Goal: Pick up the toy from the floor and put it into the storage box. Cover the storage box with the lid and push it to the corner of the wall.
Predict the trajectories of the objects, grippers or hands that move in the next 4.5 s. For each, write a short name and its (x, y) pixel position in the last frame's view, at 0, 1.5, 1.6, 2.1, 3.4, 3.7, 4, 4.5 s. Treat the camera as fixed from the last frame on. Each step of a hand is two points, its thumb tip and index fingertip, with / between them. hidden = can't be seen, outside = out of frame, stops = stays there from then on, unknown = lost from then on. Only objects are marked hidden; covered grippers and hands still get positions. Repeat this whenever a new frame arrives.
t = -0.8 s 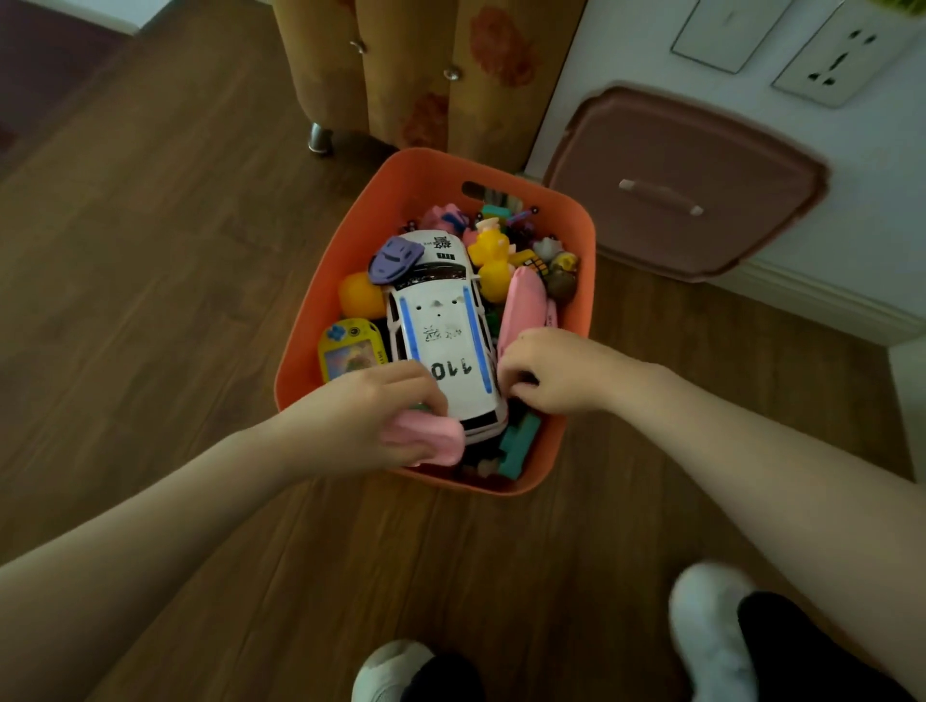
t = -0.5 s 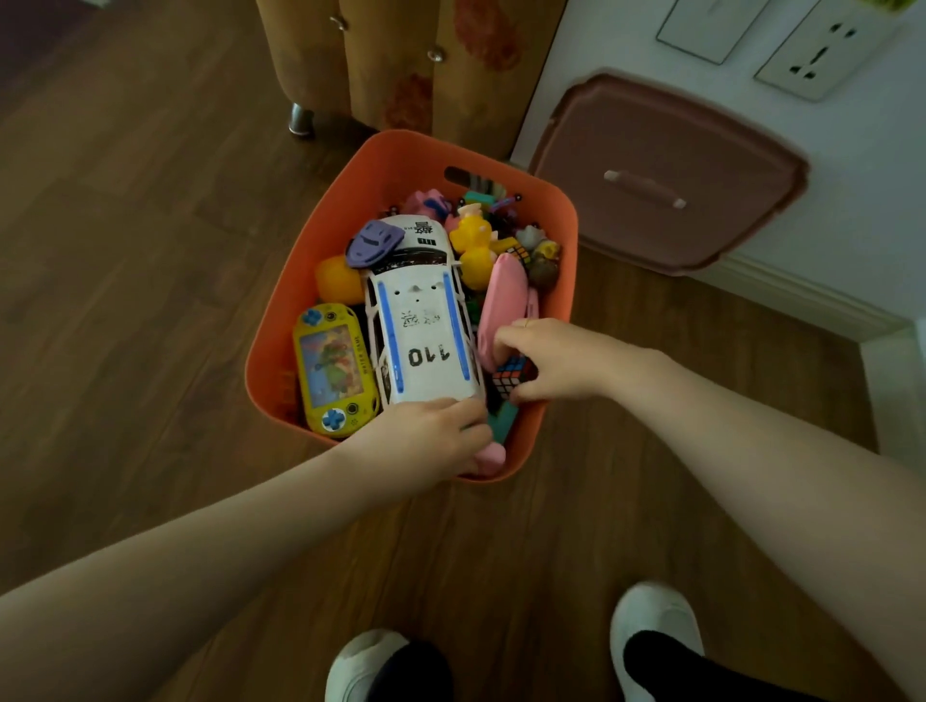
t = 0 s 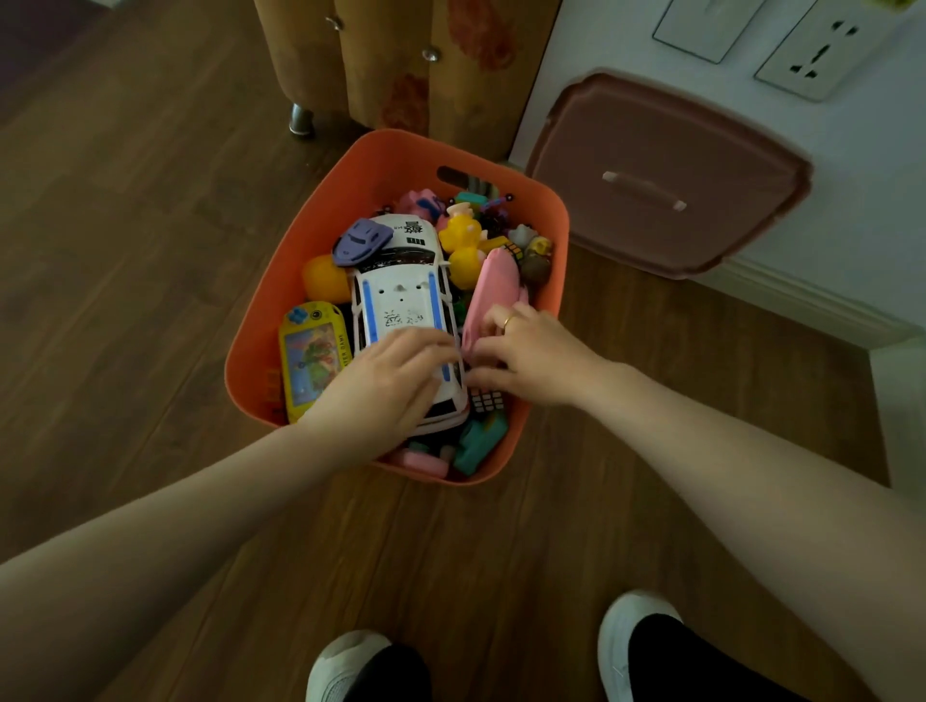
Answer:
orange storage box: (401, 307) (484, 230) (502, 240) (570, 306) (546, 400) stops
translucent pink box lid: (658, 180) (678, 184) (696, 190) (708, 239) (641, 272) (626, 296) (613, 296) (612, 294)
left hand: (442, 374)/(457, 356) (614, 309)/(656, 281) (623, 327)/(668, 304) (656, 438)/(717, 430) (440, 241)/(435, 227) (447, 236)/(451, 220) (436, 238)/(432, 236) (461, 272)/(431, 276)
right hand: (463, 375)/(468, 358) (715, 167)/(713, 149) (735, 176)/(735, 160) (728, 286)/(721, 251) (788, 405)/(780, 398) (772, 415)/(771, 412) (750, 421)/(746, 417) (729, 408)/(721, 421)

